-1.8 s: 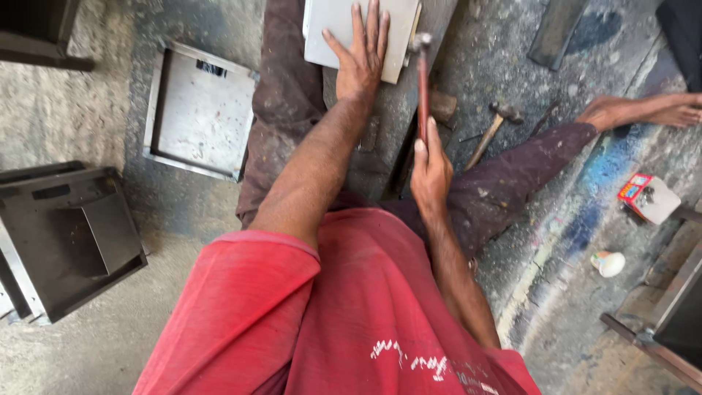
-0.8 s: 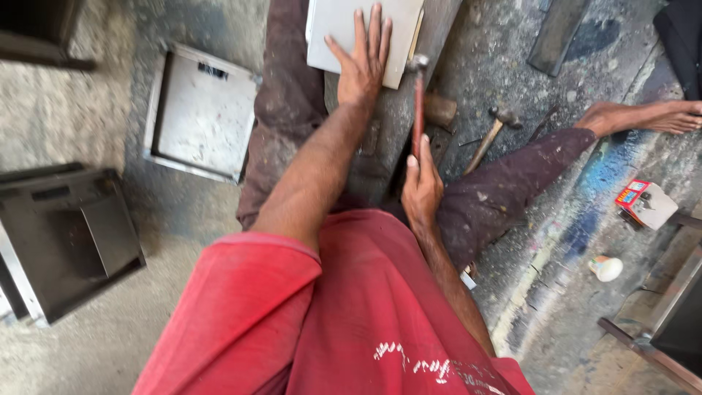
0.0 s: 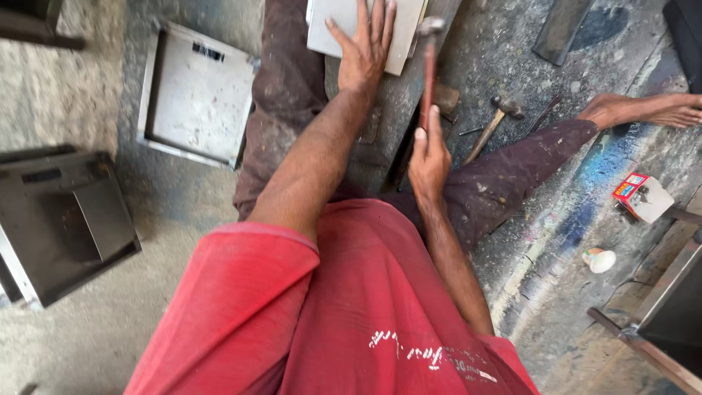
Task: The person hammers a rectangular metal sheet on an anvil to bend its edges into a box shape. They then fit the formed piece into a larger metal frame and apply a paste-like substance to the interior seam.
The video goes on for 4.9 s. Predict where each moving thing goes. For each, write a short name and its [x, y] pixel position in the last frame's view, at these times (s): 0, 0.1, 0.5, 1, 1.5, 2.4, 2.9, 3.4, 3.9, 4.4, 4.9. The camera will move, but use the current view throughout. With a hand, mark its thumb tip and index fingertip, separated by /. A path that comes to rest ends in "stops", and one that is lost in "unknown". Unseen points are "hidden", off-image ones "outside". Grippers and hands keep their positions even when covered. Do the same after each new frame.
red-handled ball-peen hammer: [428, 90] [427, 81] [437, 71] [443, 63] [442, 50] [437, 48] [421, 74] [416, 93] [411, 111] [408, 108] [422, 70]
left hand: [366, 47]/outside [374, 33]/outside [370, 40]/outside [366, 35]/outside [367, 34]/outside [350, 44]/[385, 5] [350, 47]/[384, 6] [357, 38]/outside [354, 37]/outside [358, 38]/outside [360, 33]/outside
right hand: [423, 131]/[437, 106] [422, 128]/[435, 103] [431, 116]/[447, 90] [434, 104]/[454, 78] [432, 99]/[450, 72] [428, 89]/[443, 63] [413, 121]/[427, 97] [411, 135]/[424, 112] [404, 151]/[420, 129] [403, 146]/[416, 124] [414, 114]/[429, 91]

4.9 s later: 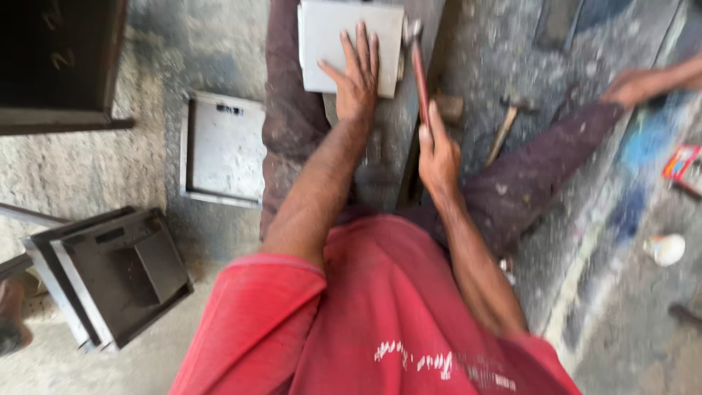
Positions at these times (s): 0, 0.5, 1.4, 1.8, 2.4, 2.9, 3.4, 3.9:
flanged rectangular metal sheet: [351, 48] [348, 49] [381, 41] [390, 27] [391, 6] [412, 68] [412, 64] [413, 73]
red-handled ball-peen hammer: [422, 88] [425, 168] [417, 189] [418, 184] [417, 186] [415, 187] [419, 188] [465, 182]
left hand: [358, 67]/[377, 26] [352, 67]/[366, 30] [390, 14]/[375, 16] [366, 39]/[365, 33] [364, 34]/[359, 24] [336, 91]/[380, 76] [357, 78]/[345, 58] [392, 86]/[373, 75]
right hand: [423, 131]/[434, 106] [430, 192]/[435, 169] [427, 208]/[419, 195] [426, 205]/[417, 199] [425, 206]/[418, 196] [423, 207]/[417, 197] [424, 216]/[420, 200] [471, 224]/[481, 200]

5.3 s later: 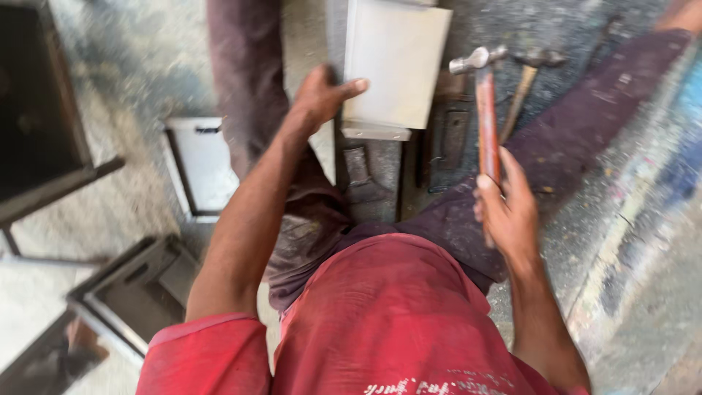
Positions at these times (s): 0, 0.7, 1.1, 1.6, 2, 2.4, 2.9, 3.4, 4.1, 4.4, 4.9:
flanged rectangular metal sheet: [393, 66] [334, 41] [338, 32] [354, 35] [354, 35] [354, 35] [354, 35] [352, 77] [359, 66] [350, 72] [354, 68]
red-handled ball-peen hammer: [488, 137] [494, 85] stops
ball-peen hammer with pale wooden handle: [520, 94] [520, 94] [520, 94] [509, 100] [504, 136] [435, 227] [414, 224] stops
wide-bladed steel chisel: [360, 179] [360, 179] [360, 179] [360, 179] [358, 164] [312, 167] [266, 182] [251, 101] [328, 132] [333, 141] [341, 137]
long flat steel bar: hidden hidden hidden hidden hidden outside outside outside outside [417, 33] [401, 36]
left hand: [365, 84]/[337, 77] [316, 65]/[309, 54] [312, 68]/[304, 61] [286, 97]/[269, 91] [363, 153]/[331, 150] [292, 128]/[307, 126] [207, 138]/[244, 139] [289, 81]/[286, 68] [350, 137]/[348, 118] [351, 143]/[338, 124] [354, 144]/[348, 126]
right hand: [482, 182]/[499, 151] [443, 121]/[448, 110] [432, 134]/[436, 134] [481, 119]/[503, 115] [480, 132]/[484, 134] [436, 238]/[431, 225] [387, 113]/[393, 81] [368, 122]/[371, 111] [415, 77]/[411, 84] [400, 121]/[401, 135] [384, 132]/[408, 142]

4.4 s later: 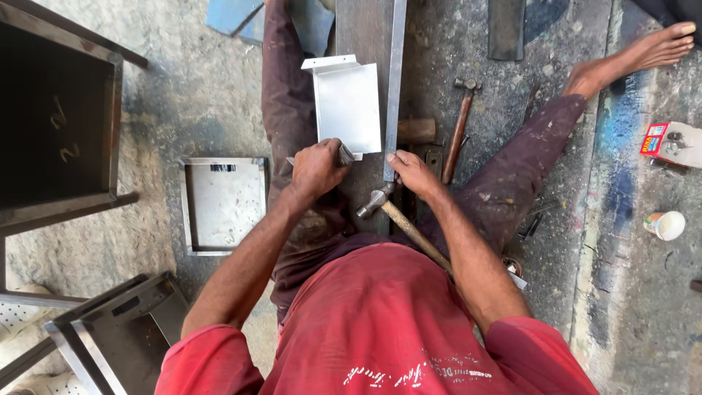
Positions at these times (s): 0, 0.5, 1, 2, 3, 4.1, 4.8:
wide-bladed steel chisel: [333, 157] [339, 158] [344, 147] [337, 106] [346, 102] [345, 102] [353, 100]
long flat steel bar: [395, 82] [383, 87] [386, 105] [382, 114] stops
left hand: [347, 168]/[336, 152] [348, 172]/[344, 156] [361, 159]/[347, 149] [350, 106]/[344, 94] [357, 111]/[349, 87] [349, 113]/[339, 102] [363, 105]/[358, 95]
right hand: [386, 152]/[387, 167] [373, 163]/[393, 173] [373, 173]/[385, 146] [377, 152]/[381, 138] [376, 154]/[382, 128] stops

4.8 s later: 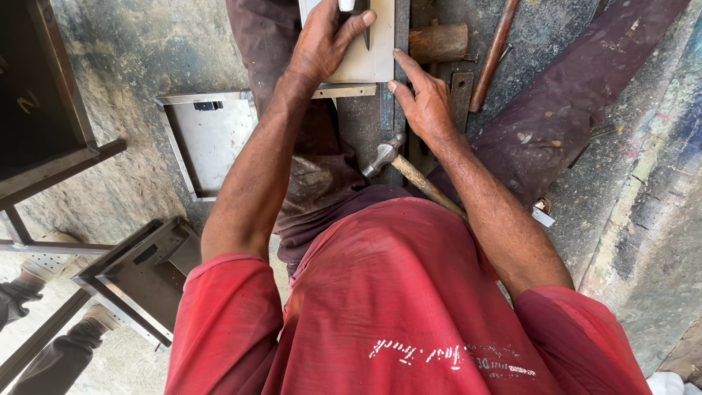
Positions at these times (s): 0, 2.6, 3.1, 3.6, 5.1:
ball-peen hammer with pale wooden handle: [420, 183] [420, 183] [420, 183] [420, 183] [431, 195]
right hand: [391, 84]/[397, 50] [393, 84]/[400, 49] [393, 84]/[400, 48] [396, 87]/[409, 49] [430, 203]/[435, 201]

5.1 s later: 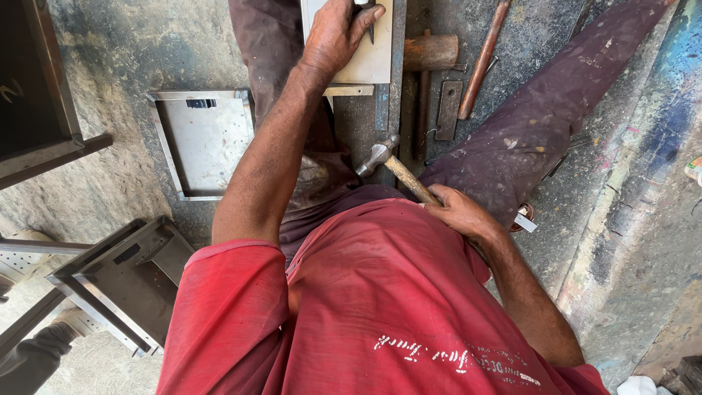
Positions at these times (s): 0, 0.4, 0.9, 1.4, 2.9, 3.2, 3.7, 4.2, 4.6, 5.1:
ball-peen hammer with pale wooden handle: [424, 195] [462, 171] outside [485, 73] [459, 149] [460, 147] [473, 128] [421, 94] [466, 138] [472, 143]
wide-bladed steel chisel: [366, 11] [367, 8] outside outside [353, 40] [355, 40] [363, 31] [377, 21] [374, 26] [372, 28]
left hand: [381, 9]/[365, 0] [382, 8]/outside [385, 5]/outside [385, 4]/outside [372, 59]/[364, 26] [373, 59]/[365, 25] [377, 53]/[369, 13] [384, 45]/[374, 12] [388, 43]/[376, 15] [386, 44]/[372, 18]
right hand: [422, 205]/[426, 204] [456, 191]/[463, 170] outside [481, 111]/[498, 62] [453, 167]/[460, 139] [454, 168]/[461, 138] [471, 155]/[489, 115] [466, 115]/[465, 70] [466, 139]/[474, 106] [480, 157]/[491, 115]

